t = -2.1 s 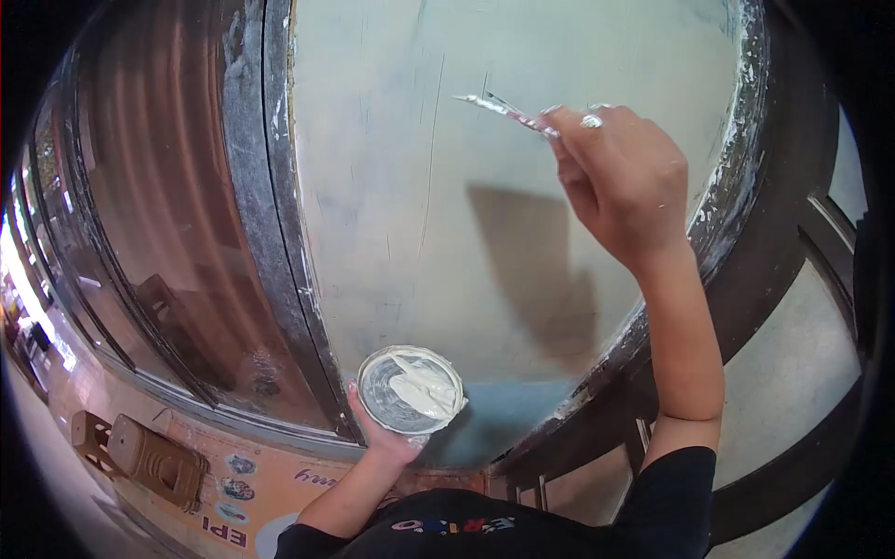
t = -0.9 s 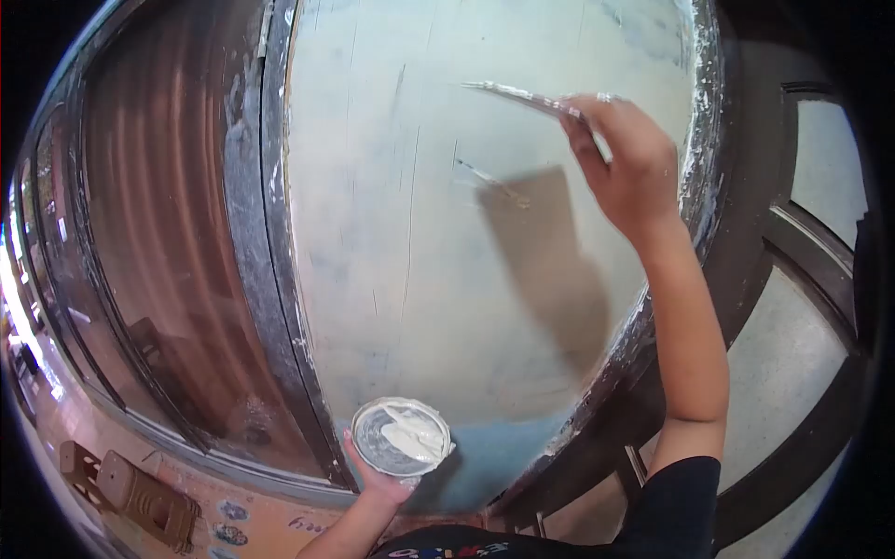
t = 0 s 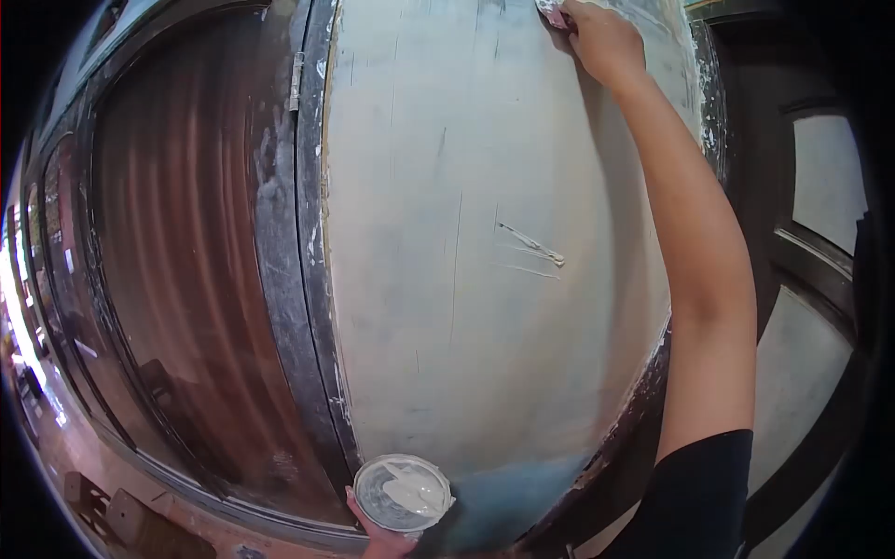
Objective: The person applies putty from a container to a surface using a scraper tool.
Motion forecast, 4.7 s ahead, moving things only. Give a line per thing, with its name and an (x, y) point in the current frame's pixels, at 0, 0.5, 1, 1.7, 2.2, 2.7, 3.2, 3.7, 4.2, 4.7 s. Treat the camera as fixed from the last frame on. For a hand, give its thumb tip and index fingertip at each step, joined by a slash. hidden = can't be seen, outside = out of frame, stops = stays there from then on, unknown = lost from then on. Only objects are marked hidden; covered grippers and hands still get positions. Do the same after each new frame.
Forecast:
round lid with white putty: (401, 493) (413, 501) (444, 547) outside outside (413, 548) (384, 523) (430, 531) outside outside
red putty scraper: (554, 11) (560, 80) (532, 302) (482, 464) (542, 417) (616, 151) outside (573, 101) (549, 282) (513, 408)
left hand: (344, 490)/(396, 466) (357, 486)/(413, 474) (387, 535)/(442, 520) outside/(432, 557) outside/(439, 552) (355, 542)/(404, 520) (346, 525)/(385, 497) (376, 523)/(425, 507) (401, 554)/(453, 539) outside/(445, 552)
right hand: (574, 19)/(574, 24) (579, 116)/(571, 96) (529, 347)/(527, 320) (485, 490)/(483, 479) (559, 419)/(558, 404) (640, 169)/(635, 144) outside (589, 139)/(579, 117) (555, 318)/(546, 303) (515, 433)/(510, 419)

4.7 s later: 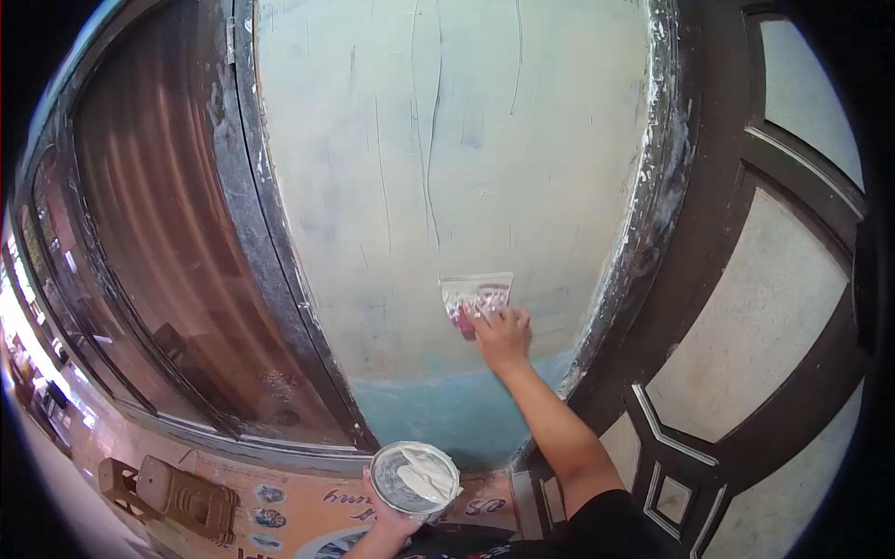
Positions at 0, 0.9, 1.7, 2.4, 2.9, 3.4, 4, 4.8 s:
round lid with white putty: (415, 478) (408, 482) (362, 427) (417, 464) (404, 484) (400, 484) (390, 470) (376, 449)
red putty scraper: (474, 300) (464, 362) outside outside (419, 140) (438, 334) (443, 397) (439, 383)
left hand: (362, 468)/(413, 451) (355, 473)/(406, 454) (318, 406)/(361, 387) (362, 453)/(413, 436) (351, 473)/(404, 456) (348, 474)/(400, 458) unknown
right hand: (479, 327)/(470, 311) (483, 379)/(476, 364) outside (450, 5)/outside (439, 175)/(422, 162) (443, 356)/(436, 346) (448, 418)/(441, 402) (453, 396)/(460, 384)

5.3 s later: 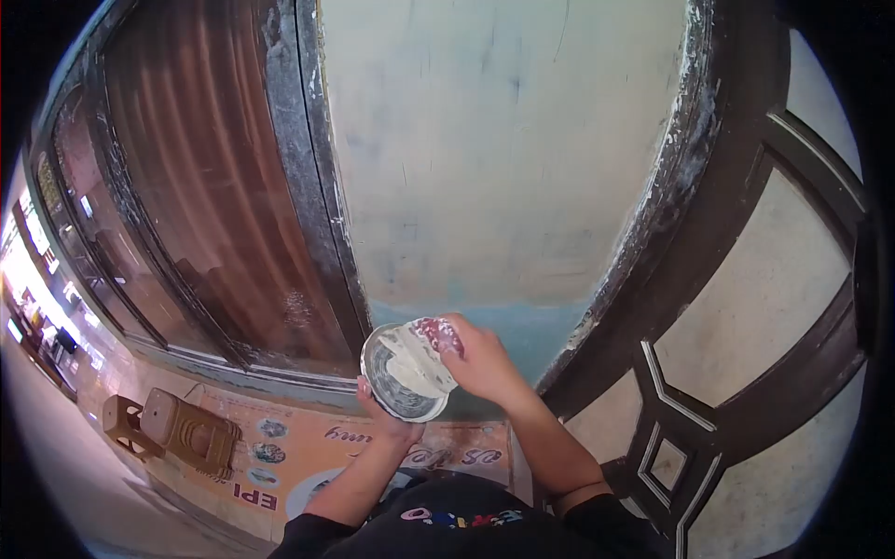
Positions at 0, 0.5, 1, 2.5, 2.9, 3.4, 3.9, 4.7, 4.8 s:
round lid with white putty: (404, 373) (404, 377) (392, 342) (368, 303) (377, 303) (378, 305) (362, 304) (364, 315) (366, 316)
red putty scraper: (432, 347) (433, 348) (434, 292) hidden hidden hidden outside outside outside
left hand: (350, 376)/(393, 344) (352, 380)/(393, 348) (339, 342)/(382, 314) (316, 308)/(355, 280) (325, 305)/(366, 279) (327, 309)/(366, 283) (312, 317)/(347, 288) (315, 314)/(355, 292) (317, 315)/(357, 293)
right hand: (446, 347)/(444, 321) (444, 345)/(441, 327) (454, 295)/(456, 278) unknown

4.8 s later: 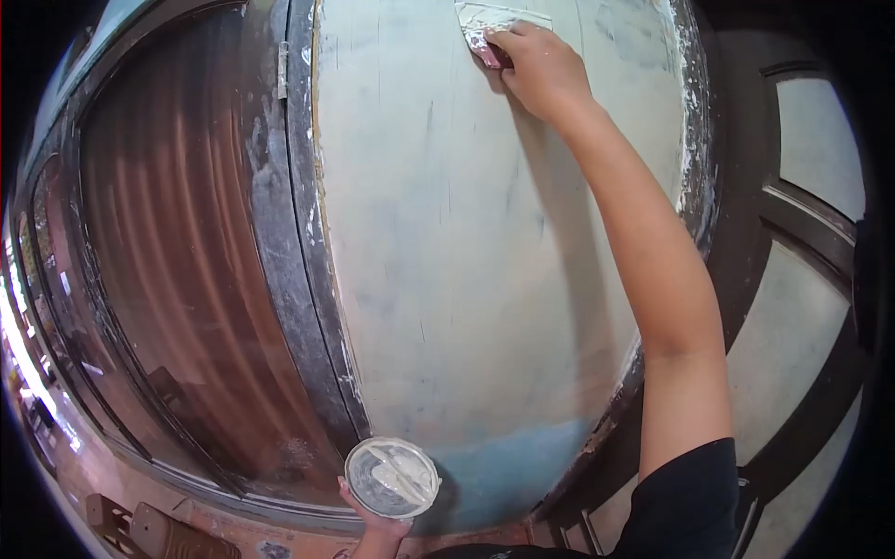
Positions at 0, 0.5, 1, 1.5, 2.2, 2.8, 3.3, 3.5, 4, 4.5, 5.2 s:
round lid with white putty: (392, 477) (404, 487) (403, 496) (410, 506) (411, 518) (420, 509) (416, 492) (409, 484) (416, 472) (442, 471) (440, 483)
red putty scraper: (491, 27) (499, 151) (495, 313) (470, 427) (471, 459) (486, 431) (599, 105) outside (539, 17) (536, 92) (525, 308)
left hand: (337, 481)/(376, 452) (349, 487)/(392, 458) (346, 496)/(388, 468) (353, 505)/(395, 479) (354, 519)/(397, 492) (365, 510)/(406, 483) (361, 493)/(405, 464) (355, 488)/(397, 456) (362, 473)/(401, 446) (390, 466)/(433, 444) (386, 479)/(429, 457)
right hand: (515, 68)/(496, 41) (511, 190)/(498, 172) (494, 349)/(487, 328) (469, 452)/(461, 437) (473, 484)/(464, 468) (496, 429)/(495, 418) (616, 139)/(620, 109) outside (552, 21)/(550, 19) (553, 128)/(542, 117) (532, 339)/(519, 318)

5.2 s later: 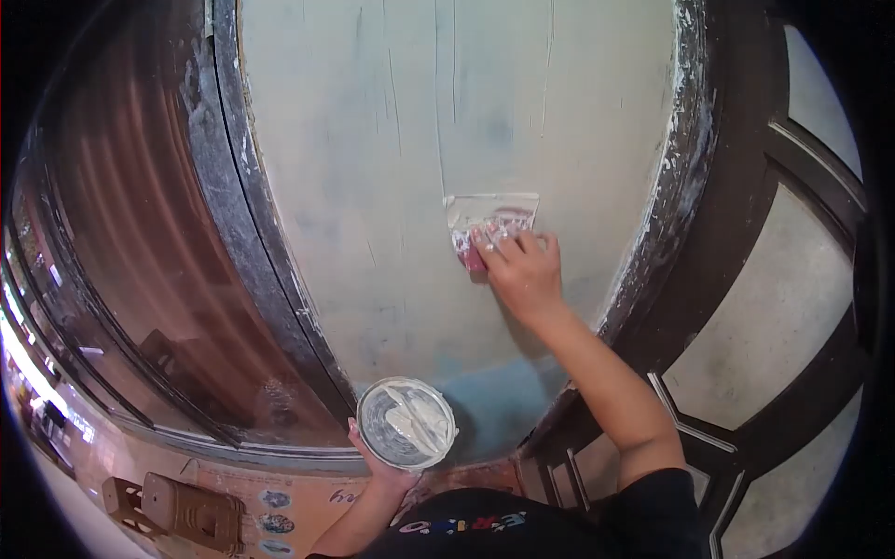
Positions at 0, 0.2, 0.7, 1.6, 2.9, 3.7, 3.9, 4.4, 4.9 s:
round lid with white putty: (406, 423) (407, 428) (402, 444) (405, 437) hidden (383, 410) (378, 406) (373, 401) (377, 420)
red putty scraper: (488, 225) (481, 302) (471, 375) (471, 360) (509, 230) (469, 55) (454, 10) outside (420, 40)
left hand: (348, 420)/(395, 395) (349, 425)/(394, 398) (344, 442)/(390, 413) (345, 438)/(391, 406) unknown
right hand: (498, 261)/(481, 237) (487, 331)/(472, 314) (478, 403)/(467, 387) (492, 366)/(495, 349) (526, 259)/(529, 294) unknown

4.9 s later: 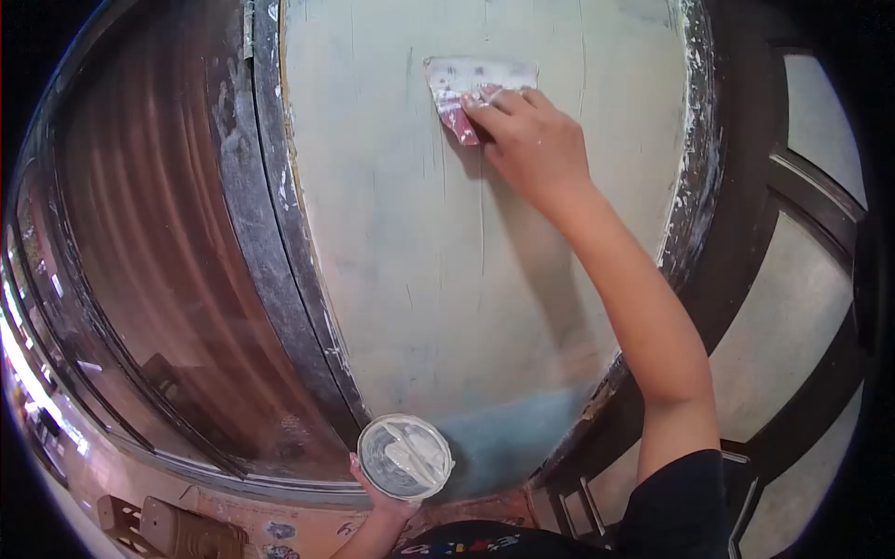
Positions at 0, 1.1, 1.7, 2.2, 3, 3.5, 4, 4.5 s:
round lid with white putty: (404, 457) hidden (431, 461) (453, 472) (473, 466) (433, 476) (386, 491) (393, 484)
red putty scraper: (473, 88) (466, 417) (497, 393) (494, 440) (501, 420) (493, 441) (468, 425) (472, 430)
right hand: (503, 129)/(486, 120) (472, 445)/(465, 430) (508, 404)/(512, 391) (515, 446)/(507, 433) (513, 416)/(511, 409) (507, 453)/(500, 451) (472, 432)/(467, 432) (479, 436)/(477, 439)

